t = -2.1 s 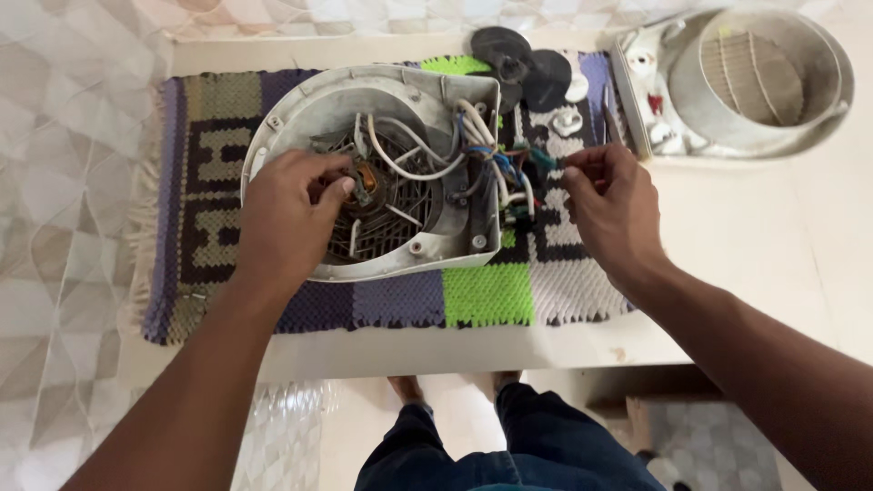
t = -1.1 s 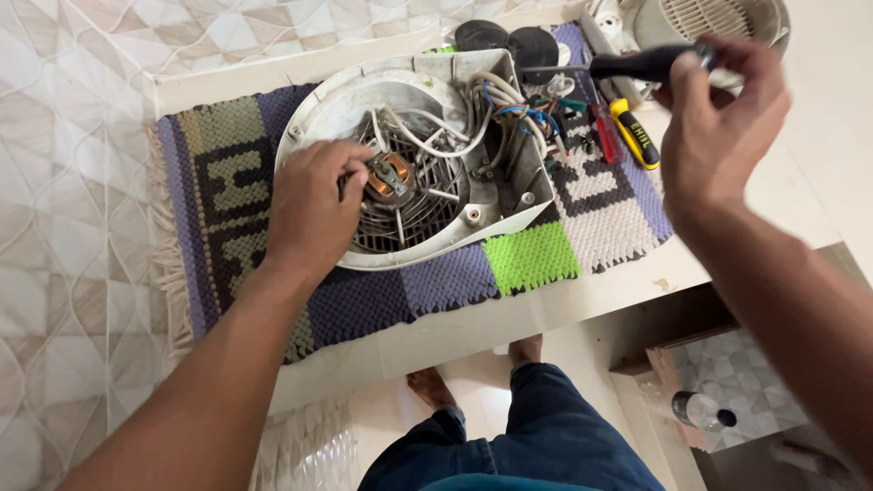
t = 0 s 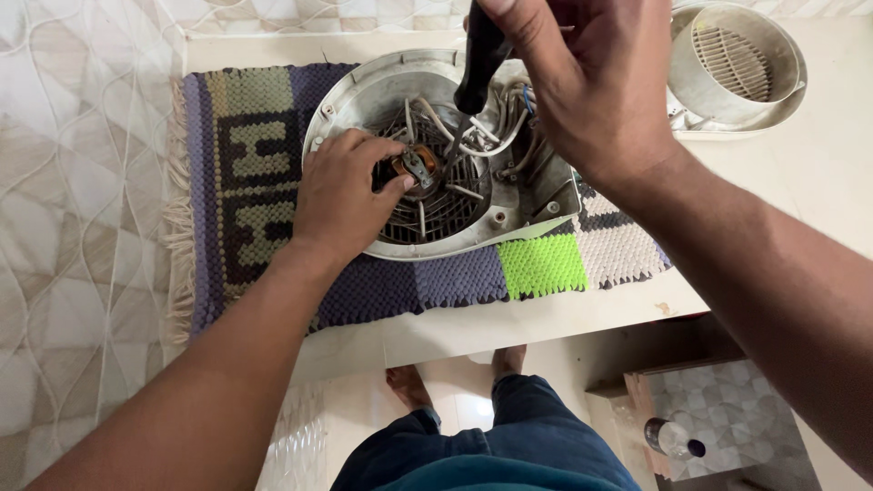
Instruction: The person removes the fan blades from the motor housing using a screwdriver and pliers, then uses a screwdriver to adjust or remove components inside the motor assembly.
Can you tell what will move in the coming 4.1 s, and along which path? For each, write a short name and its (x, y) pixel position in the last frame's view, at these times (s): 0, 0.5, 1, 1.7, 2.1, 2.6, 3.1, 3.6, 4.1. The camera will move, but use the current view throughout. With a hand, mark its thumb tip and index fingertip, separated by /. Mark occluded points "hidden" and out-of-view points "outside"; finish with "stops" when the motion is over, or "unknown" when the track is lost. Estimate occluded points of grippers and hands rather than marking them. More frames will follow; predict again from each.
black-handled screwdriver: (476, 75) (457, 77) (469, 80) (487, 74) (482, 80) (476, 76) (477, 82) (477, 83) (472, 72)
left hand: (410, 184)/(399, 151) (413, 186)/(401, 150) (410, 184)/(398, 151) (415, 183)/(402, 146) (414, 184)/(402, 146) (404, 180)/(415, 147) stops
right hand: (498, 5)/(485, 22) (497, 3)/outside (482, 53)/outside (462, 32)/outside (469, 49)/outside (471, 49)/outside (456, 47)/outside (456, 51)/outside (465, 44)/outside

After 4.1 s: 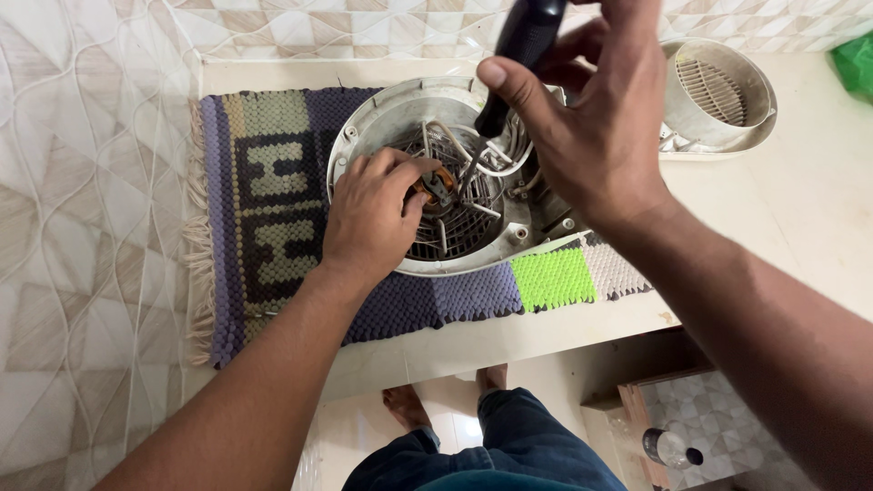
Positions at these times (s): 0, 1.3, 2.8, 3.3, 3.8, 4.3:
black-handled screwdriver: (502, 95) (701, 106) hidden hidden hidden hidden
red-handled screwdriver: hidden (632, 165) (660, 131) (746, 56) (635, 12) (469, 6)
yellow and black pliers: (665, 173) (665, 173) (649, 151) (636, 161) (622, 166) (607, 170)
left hand: (422, 197)/(432, 165) (571, 42)/(590, 59) (652, 163)/(611, 162) (697, 116)/(688, 133) (579, 81)/(558, 95) outside
right hand: (496, 70)/outside (767, 115)/(745, 126) (654, 158)/(655, 168) (649, 170)/(644, 172) (646, 32)/(642, 10) (507, 37)/(494, 31)

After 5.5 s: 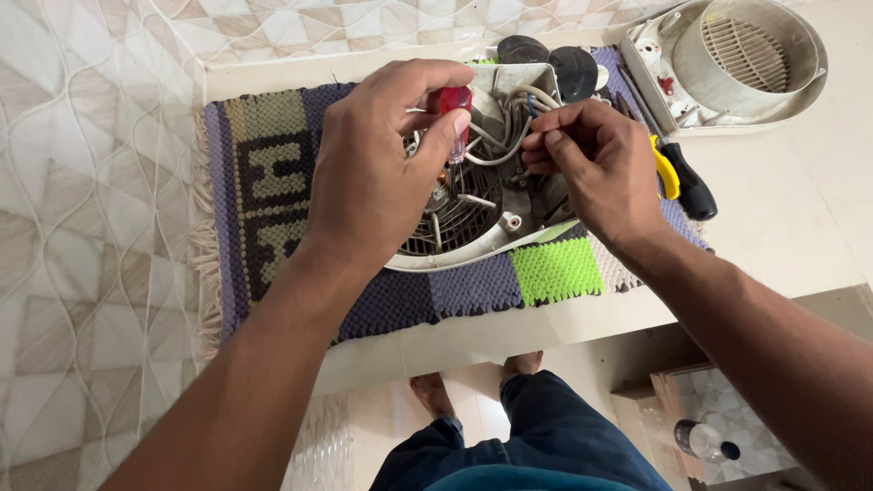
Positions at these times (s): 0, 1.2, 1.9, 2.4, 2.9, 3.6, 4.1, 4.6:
red-handled screwdriver: (454, 136) (480, 125) (468, 125) (461, 123) (481, 121) (490, 129) (478, 142) (476, 145)
left hand: (467, 113)/(467, 74) (502, 132)/(491, 98) (481, 122)/(477, 84) (494, 132)/(454, 101) (506, 135)/(503, 84) (535, 146)/(490, 109) (534, 149)/(471, 120) (519, 140)/(478, 105)
right hand: (550, 130)/(538, 129) (548, 131)/(534, 130) (468, 200)/(471, 176) (467, 196)/(467, 175) (478, 162)/(475, 146) (480, 184)/(481, 178) (473, 206)/(466, 170) (467, 190)/(466, 134)

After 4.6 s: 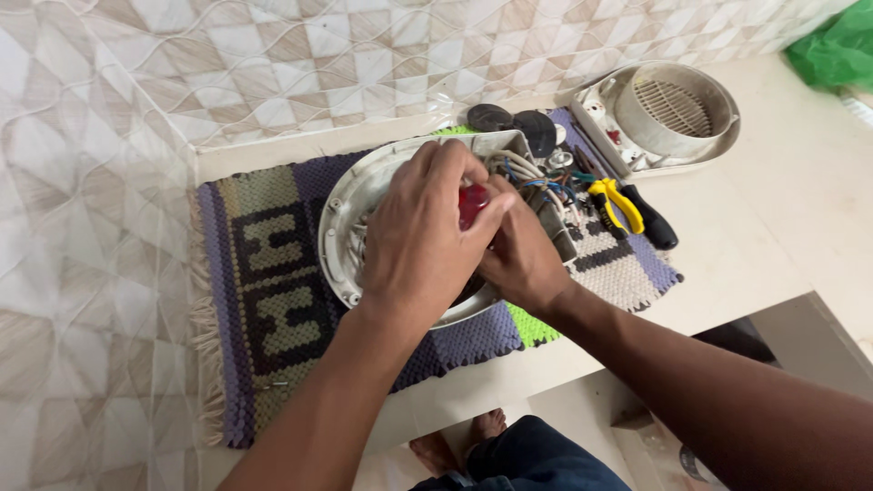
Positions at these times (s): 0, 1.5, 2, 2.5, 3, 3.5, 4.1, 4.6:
red-handled screwdriver: (471, 207) (475, 189) (461, 200) (482, 180) (488, 191) (470, 188) (488, 192) (476, 205)
left hand: (507, 201)/(470, 175) (500, 199)/(470, 146) (473, 182)/(475, 155) (512, 189)/(472, 164) (525, 201)/(520, 185) (482, 200)/(482, 176) (505, 203)/(520, 168) (514, 218)/(474, 182)
right hand: (459, 245)/(455, 196) (462, 226)/(478, 207) (479, 224)/(464, 204) (460, 236)/(478, 182) (473, 231)/(475, 189) (457, 233)/(469, 191) (468, 237)/(466, 199) (463, 241)/(471, 204)

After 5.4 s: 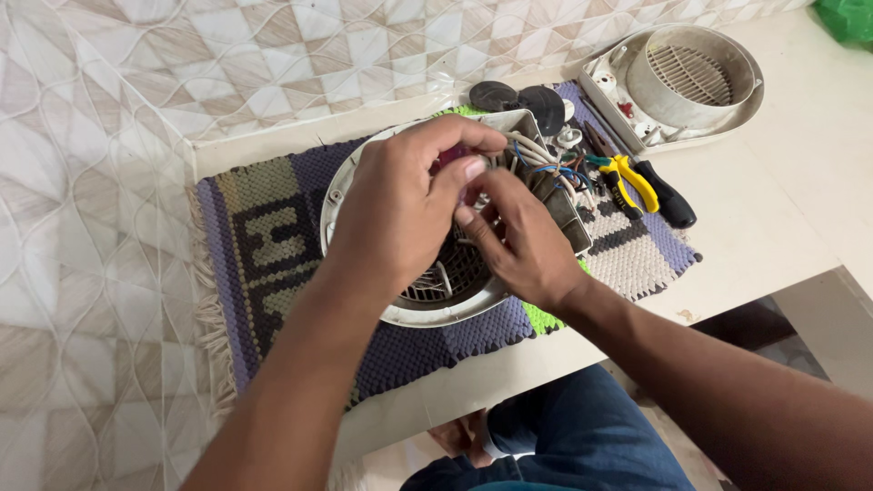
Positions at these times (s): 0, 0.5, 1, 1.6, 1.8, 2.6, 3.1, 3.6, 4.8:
red-handled screwdriver: (456, 164) (456, 163) (444, 157) (471, 184) (469, 171) (451, 183) (439, 188) (454, 180) (450, 180)
left hand: (474, 162)/(493, 142) (462, 133)/(480, 113) (481, 154)/(427, 157) (484, 157)/(497, 130) (496, 177)/(459, 156) (467, 184)/(454, 118) (484, 195)/(459, 171) (467, 200)/(437, 178) (475, 198)/(449, 171)
right hand: (456, 217)/(464, 187) (447, 192)/(459, 168) (454, 190)/(464, 108) (483, 175)/(489, 95) (503, 136)/(483, 102) (456, 172)/(440, 135) (442, 174)/(458, 155) (452, 168)/(460, 128) (438, 160)/(449, 137)

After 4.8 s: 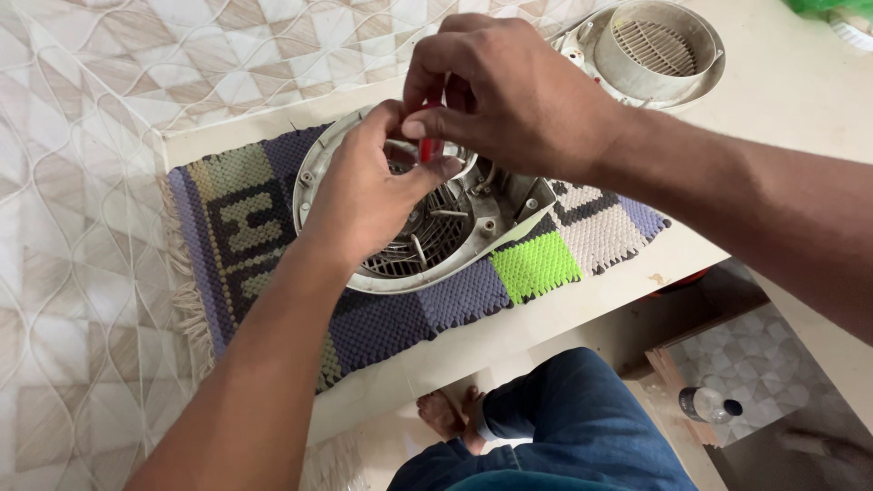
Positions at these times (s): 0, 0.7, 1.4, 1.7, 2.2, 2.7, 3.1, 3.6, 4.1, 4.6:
red-handled screwdriver: (428, 147) (428, 151) (426, 145) (421, 146) (418, 146) (386, 83) (382, 112) (359, 156) (385, 204) (380, 210)
small metal screw: hidden hidden hidden hidden hidden hidden (541, 121) (598, 108) hidden hidden
left hand: (456, 165)/(428, 141) (459, 162)/(423, 131) (449, 164)/(424, 132) (440, 163)/(418, 131) (441, 159)/(418, 129) (394, 65)/(373, 43) (352, 98)/(350, 104) (321, 162)/(320, 168) (355, 209)/(348, 214) (375, 206)/(340, 190)
right hand: (414, 126)/(423, 102) (412, 128)/(431, 110) (458, 129)/(447, 107) (444, 209)/(446, 186) (445, 212)/(443, 183) (458, 170)/(467, 150) (545, 85)/(530, 98) (608, 95)/(587, 105) (594, 137)/(589, 133) (554, 47)/(549, 53)

